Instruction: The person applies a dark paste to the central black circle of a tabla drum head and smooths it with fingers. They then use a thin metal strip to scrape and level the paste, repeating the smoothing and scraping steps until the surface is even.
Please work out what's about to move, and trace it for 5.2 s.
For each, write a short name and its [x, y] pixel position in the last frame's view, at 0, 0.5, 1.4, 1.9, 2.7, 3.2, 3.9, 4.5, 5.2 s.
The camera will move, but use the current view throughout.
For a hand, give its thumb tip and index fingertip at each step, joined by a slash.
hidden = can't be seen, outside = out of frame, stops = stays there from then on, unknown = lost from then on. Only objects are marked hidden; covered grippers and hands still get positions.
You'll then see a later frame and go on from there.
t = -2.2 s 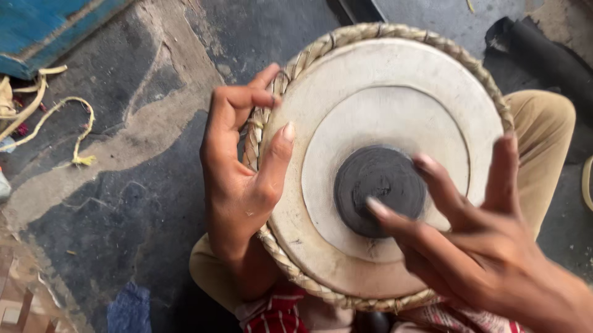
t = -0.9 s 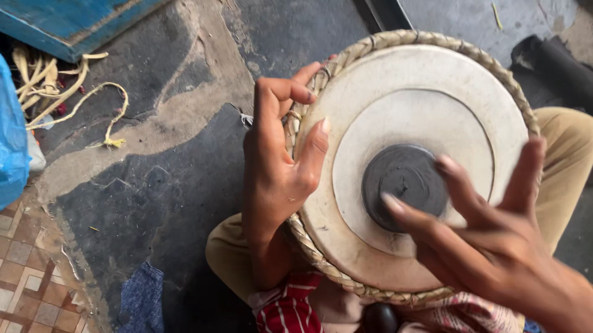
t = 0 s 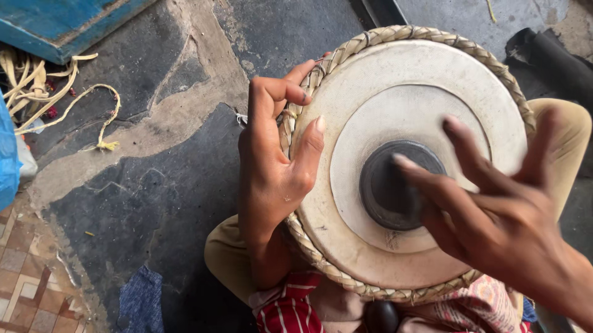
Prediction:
left hand: [317, 123]/[299, 109] [315, 126]/[295, 116] [328, 134]/[316, 100] [329, 139]/[321, 122] [328, 136]/[317, 125] [324, 135]/[314, 129] [324, 136]/[314, 129] [322, 137]/[311, 134] [322, 141]/[310, 137]
right hand: [431, 208]/[406, 186] [426, 192]/[401, 164] [452, 226]/[421, 215] [460, 227]/[435, 207] [435, 219]/[405, 202] [443, 231]/[415, 216] [414, 197]/[385, 179] [420, 216]/[401, 194] [437, 230]/[412, 208]

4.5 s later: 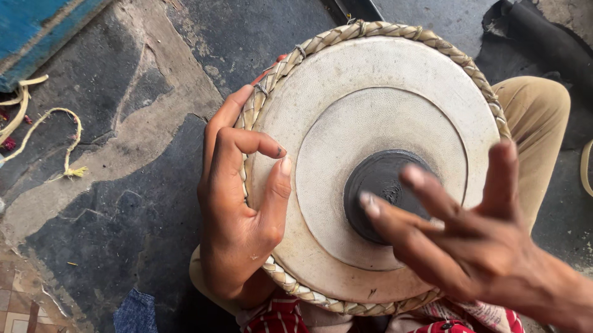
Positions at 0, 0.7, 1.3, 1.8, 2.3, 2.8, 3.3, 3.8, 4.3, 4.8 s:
tabla drum with braided rim: [373, 166] [376, 166] [381, 157] [383, 170] stops
left hand: [285, 157]/[273, 155] [286, 161]/[273, 158] [269, 180]/[252, 161] [285, 166]/[243, 121] [295, 172]/[278, 149] [297, 172]/[282, 154] [297, 170]/[280, 155] [297, 170]/[280, 154] [298, 167]/[283, 154] [302, 167]/[285, 150]
right hand: [400, 222]/[377, 202] [419, 233]/[391, 214] [479, 195]/[487, 164] [476, 194]/[456, 161] [435, 201]/[408, 183] [435, 194]/[411, 170] [435, 194]/[408, 176] [429, 196]/[402, 178] [450, 210]/[427, 184] [453, 200]/[428, 175]

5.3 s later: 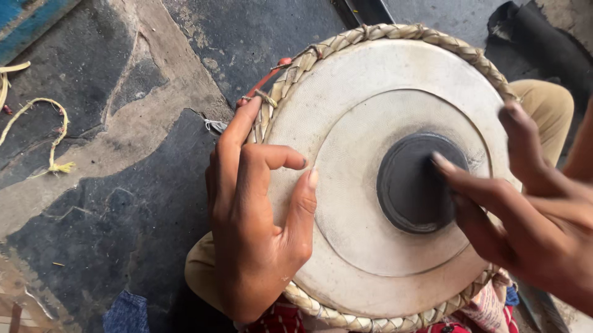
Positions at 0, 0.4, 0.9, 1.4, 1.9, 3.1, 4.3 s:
left hand: [309, 176]/[293, 158] [306, 178]/[289, 161] [309, 176]/[291, 161] [309, 172]/[288, 164] [305, 173]/[287, 165] [306, 176]/[287, 166] [228, 216]/[186, 191]
right hand: [467, 209]/[443, 171] [433, 211]/[406, 198] [448, 241]/[431, 223] [468, 228]/[454, 207] [458, 223]/[441, 196] [467, 230]/[451, 201] [479, 126]/[474, 79]

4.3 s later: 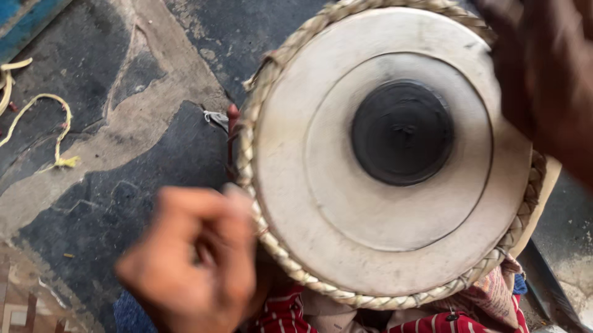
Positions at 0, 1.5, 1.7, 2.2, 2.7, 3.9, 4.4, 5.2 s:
left hand: [223, 201]/[181, 177] [308, 156]/[288, 136] [307, 157]/[287, 136] [310, 156]/[288, 131] [309, 158]/[288, 135] [309, 158]/[289, 135] [312, 155]/[293, 132] [312, 158]/[291, 141]
right hand: [481, 105]/[474, 55] [452, 175]/[421, 146] [456, 181]/[422, 168] [453, 171]/[428, 143] [448, 158]/[422, 127] [453, 169]/[434, 143] [455, 161]/[430, 126] [456, 182]/[429, 163]

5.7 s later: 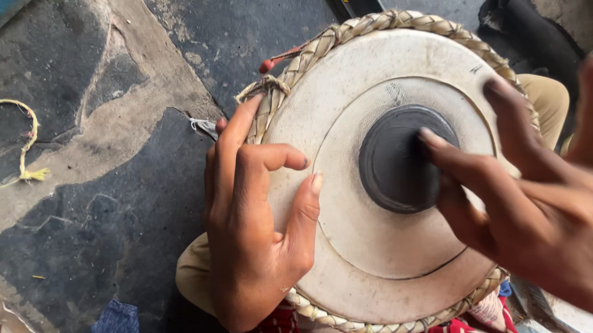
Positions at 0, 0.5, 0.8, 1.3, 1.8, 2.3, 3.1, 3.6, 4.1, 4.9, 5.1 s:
tabla drum with braided rim: [396, 172] [385, 165] [368, 169] [394, 175] [393, 174] [386, 176] [393, 173] stops
left hand: [313, 177]/[291, 164] [275, 214]/[251, 194] [266, 156]/[211, 121] [296, 175]/[284, 152] [312, 169]/[289, 134] [309, 167]/[288, 145] [305, 170]/[289, 145] [305, 172]/[287, 150] [305, 170]/[288, 150] [304, 173]/[286, 158] [305, 174]/[282, 170]
right hand: [452, 184]/[434, 146] [500, 147]/[542, 85] [478, 135]/[486, 86] [482, 182]/[478, 147] [431, 197]/[403, 184] [433, 190]/[404, 167] [414, 189]/[378, 184] [429, 203]/[392, 194] [426, 199]/[397, 183] [422, 202]/[391, 199] [415, 178]/[389, 157]

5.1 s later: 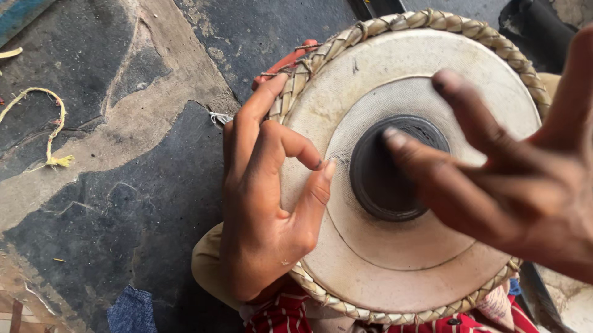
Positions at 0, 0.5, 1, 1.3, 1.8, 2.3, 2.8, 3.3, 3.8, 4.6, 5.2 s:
tabla drum with braided rim: [411, 166] [413, 168] [414, 166] [411, 166] [411, 165] [412, 163] [417, 155] [420, 159] stops
left hand: [325, 165]/[305, 160] [326, 163]/[305, 161] [327, 162]/[307, 161] [329, 165]/[309, 161] [330, 164]/[312, 155] [325, 161]/[308, 147] [283, 152]/[234, 130] [325, 166]/[308, 130] [327, 162]/[312, 133] [329, 165]/[314, 137] [331, 162]/[317, 139]
right hand: [430, 174]/[406, 152] [425, 190]/[393, 174] [436, 207]/[412, 193] [433, 175]/[406, 142] [425, 187]/[395, 166] [489, 211]/[495, 166] [501, 108]/[527, 52] [432, 216]/[407, 198] [446, 199]/[419, 173] [444, 208]/[422, 187] [446, 208]/[419, 175]

